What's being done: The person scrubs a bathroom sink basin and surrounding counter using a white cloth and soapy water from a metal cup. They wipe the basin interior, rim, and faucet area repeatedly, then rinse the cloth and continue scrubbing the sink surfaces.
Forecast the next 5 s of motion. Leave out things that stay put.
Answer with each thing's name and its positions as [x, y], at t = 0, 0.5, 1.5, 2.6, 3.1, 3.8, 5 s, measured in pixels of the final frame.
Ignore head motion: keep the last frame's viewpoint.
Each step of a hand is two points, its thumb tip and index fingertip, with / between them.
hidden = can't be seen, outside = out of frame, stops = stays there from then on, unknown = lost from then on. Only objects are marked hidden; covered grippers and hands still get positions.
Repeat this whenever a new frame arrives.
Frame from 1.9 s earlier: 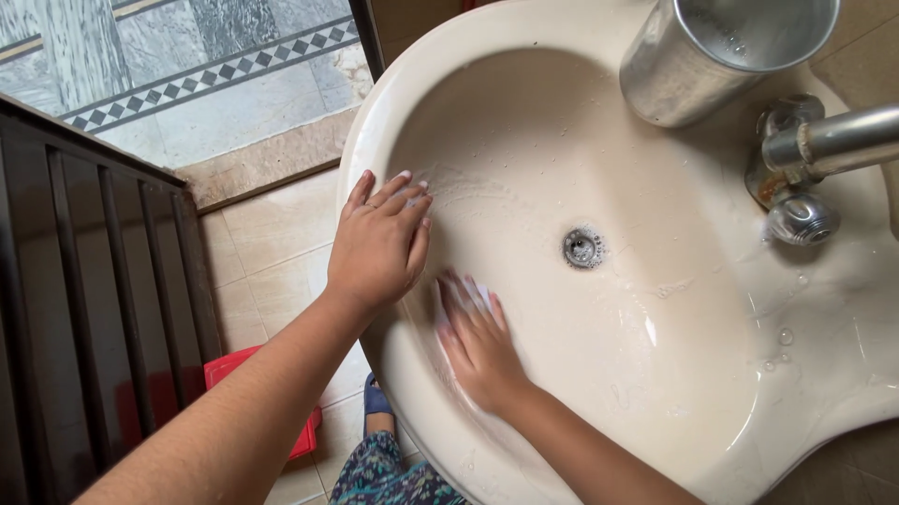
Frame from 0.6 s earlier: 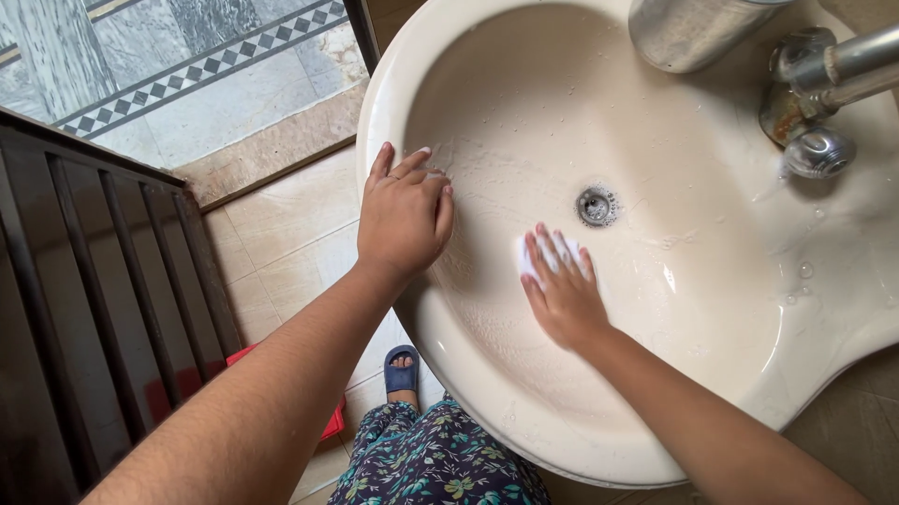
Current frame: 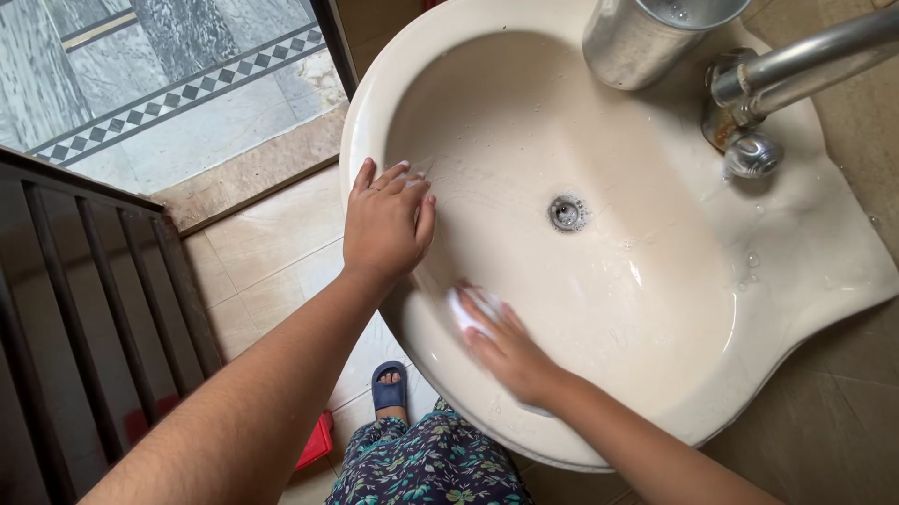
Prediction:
white cloth: [473, 310] [433, 288] [484, 322] [509, 323] [510, 343] [511, 360] [630, 413]
left hand: [427, 197]/[428, 190] [420, 206]/[429, 212] [410, 191]/[418, 198] [435, 203]/[442, 207] [437, 261]/[442, 243] [478, 324]/[471, 331] [550, 347]/[541, 334]
right hand: [467, 324]/[465, 285] [393, 305]/[414, 278] [434, 360]/[470, 305] [449, 355]/[493, 311] [463, 386]/[498, 329] [459, 438]/[499, 374] [613, 431]/[613, 406]

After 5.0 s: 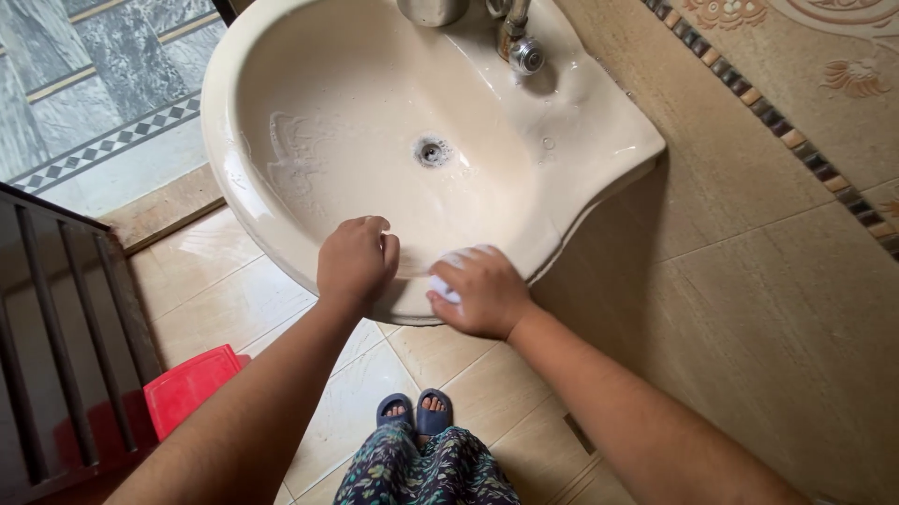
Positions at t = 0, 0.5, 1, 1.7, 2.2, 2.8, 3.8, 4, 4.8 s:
white cloth: [449, 278] [496, 253] [432, 275] [519, 196] [554, 184] [557, 148] [588, 147] [598, 110] [594, 202]
left hand: [386, 234]/[385, 231] [388, 235]/[366, 193] [390, 251]/[371, 218] [488, 244]/[458, 207] [506, 245]/[474, 206] [539, 208]/[515, 175] [520, 217]/[495, 184] [543, 212]/[519, 175] [533, 205]/[512, 186]
right hand: [432, 292]/[437, 275] [469, 255]/[483, 258] [406, 293]/[412, 291] [492, 222]/[498, 228] [535, 214]/[530, 174] [524, 177]/[531, 133] [555, 185]/[558, 142] [564, 151]/[561, 111] [560, 174]/[624, 191]

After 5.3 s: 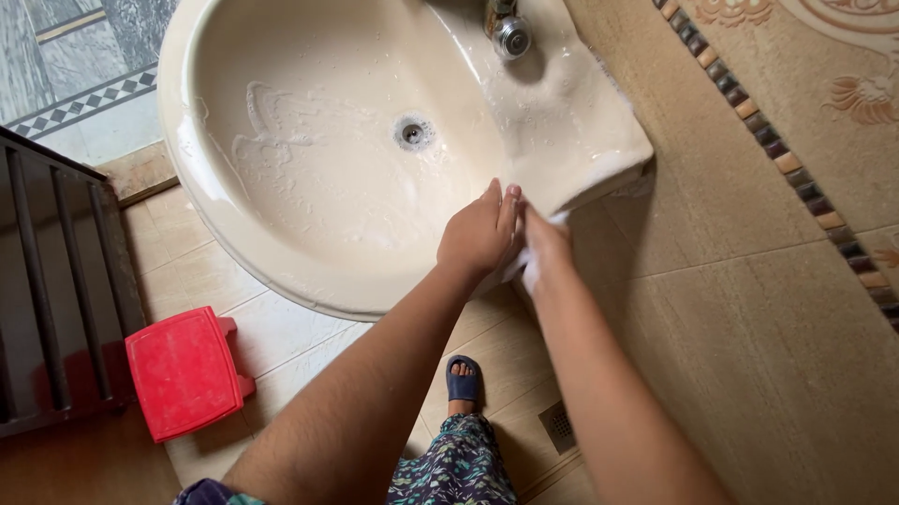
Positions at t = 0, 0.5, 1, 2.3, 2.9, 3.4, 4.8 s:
white cloth: [541, 241] [552, 207] [495, 281] [244, 137] [282, 33] [243, 12] [380, 59]
left hand: [511, 194]/[492, 187] [513, 203]/[489, 180] [480, 232]/[474, 213] [234, 144]/[241, 117] [231, 6]/outside [224, 4]/outside [318, 47]/[338, 16]
right hand: [512, 189]/[522, 201] [547, 154]/[573, 179] [493, 224]/[487, 230] [194, 163]/[241, 145] [236, 55]/[247, 18] [181, 16]/[227, 3] [314, 75]/[345, 53]

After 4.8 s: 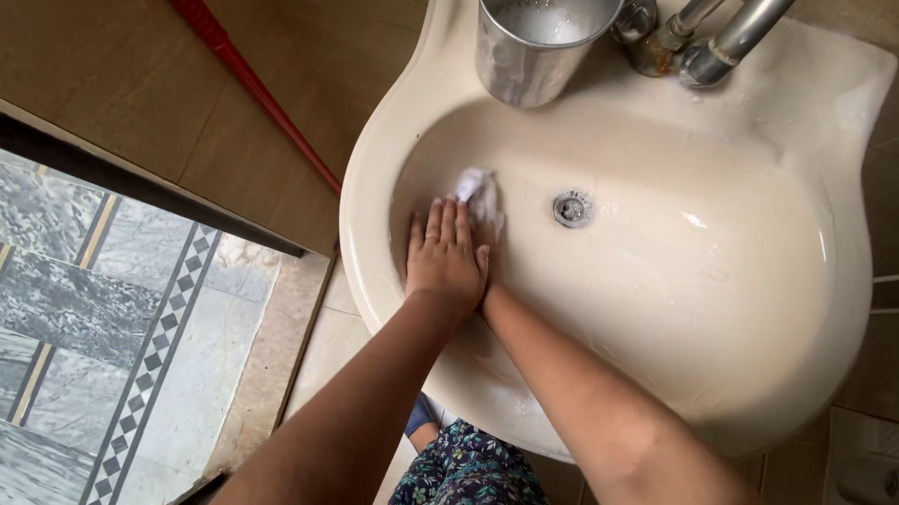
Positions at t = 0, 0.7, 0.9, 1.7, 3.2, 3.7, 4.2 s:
white cloth: [478, 195] [479, 184] [473, 246] [526, 251] hidden [330, 165] [325, 223]
left hand: [481, 245]/[456, 200] [474, 241]/[455, 197] [469, 248]/[449, 207] [447, 245]/[442, 206] [393, 208]/[352, 159] [306, 207]/[342, 198] [289, 220]/[332, 216]
right hand: [430, 260]/[438, 217] [431, 231]/[448, 199] [473, 279]/[469, 245] [524, 290]/[527, 269] [393, 281]/[390, 237] [331, 176]/[325, 164] [343, 263]/[318, 240]

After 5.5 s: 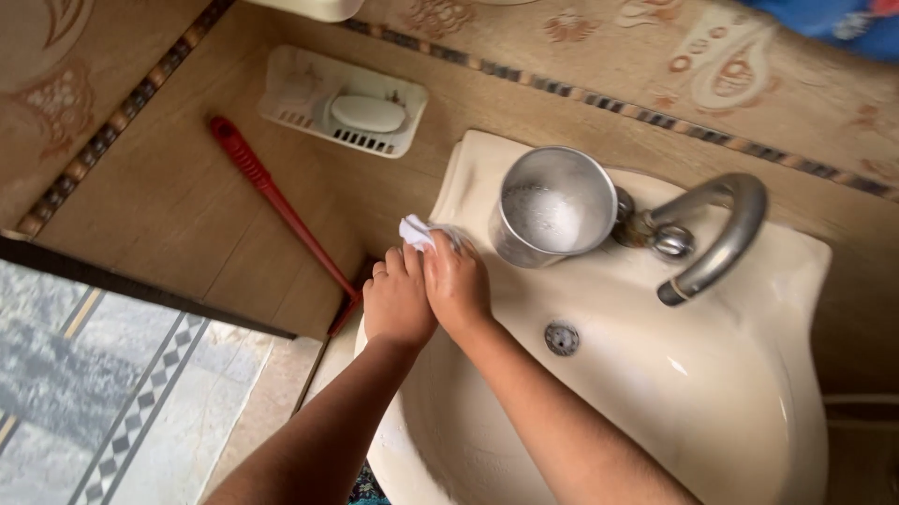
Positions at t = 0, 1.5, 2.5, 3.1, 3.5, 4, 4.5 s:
white cloth: [421, 233] [558, 204] hidden hidden hidden hidden [542, 274]
metal cup: [552, 208] [553, 208] [557, 211] [556, 208] [558, 210] [552, 216] [548, 279]
left hand: [427, 286]/[406, 252] [527, 179]/[534, 159] [519, 187]/[532, 165] [519, 186]/[535, 154] [522, 190]/[539, 155] [527, 194]/[540, 159] [529, 246]/[551, 237]
right hand: [428, 248]/[426, 234] [519, 221]/[522, 218] [508, 226]/[514, 223] [505, 226]/[515, 222] [532, 242]/[534, 235] [534, 243]/[531, 233] [542, 292]/[541, 276]

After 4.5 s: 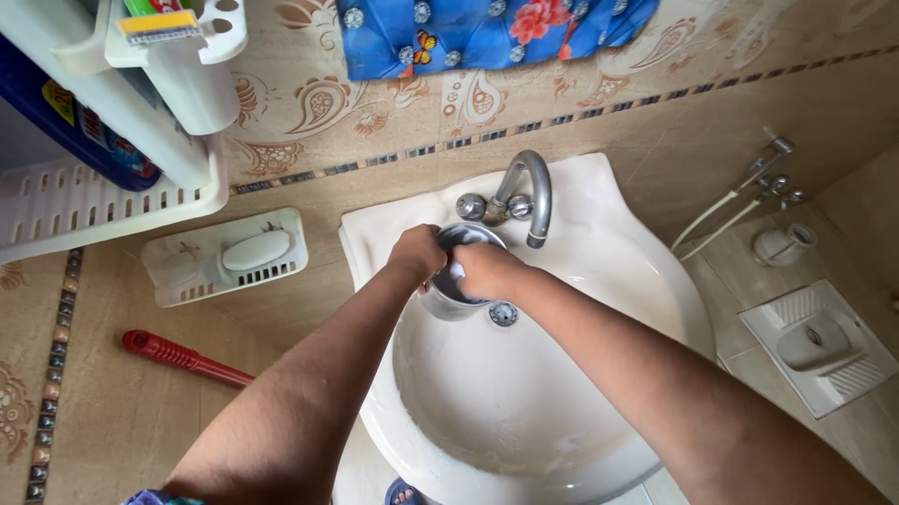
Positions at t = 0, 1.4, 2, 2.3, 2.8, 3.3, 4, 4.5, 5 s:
white cloth: [457, 269] [614, 158] [544, 145] [516, 132] [531, 115] [508, 120] [514, 125] hidden hidden
metal cup: [462, 269] [588, 160] stops
left hand: [434, 258]/[444, 241] [576, 179]/[536, 157] [497, 210]/[507, 207] [512, 155]/[541, 157] [504, 138]/[524, 177] [507, 124]/[494, 138] [511, 130]/[513, 160] [525, 136]/[500, 162] [530, 138]/[501, 165]
right hand: [465, 281]/[457, 271] [632, 155]/[603, 140] [547, 136]/[538, 108] [517, 144]/[516, 123] [534, 101]/[533, 80] [499, 135]/[495, 126] [502, 125]/[505, 136] [481, 148]/[478, 155] [500, 201]/[504, 185]

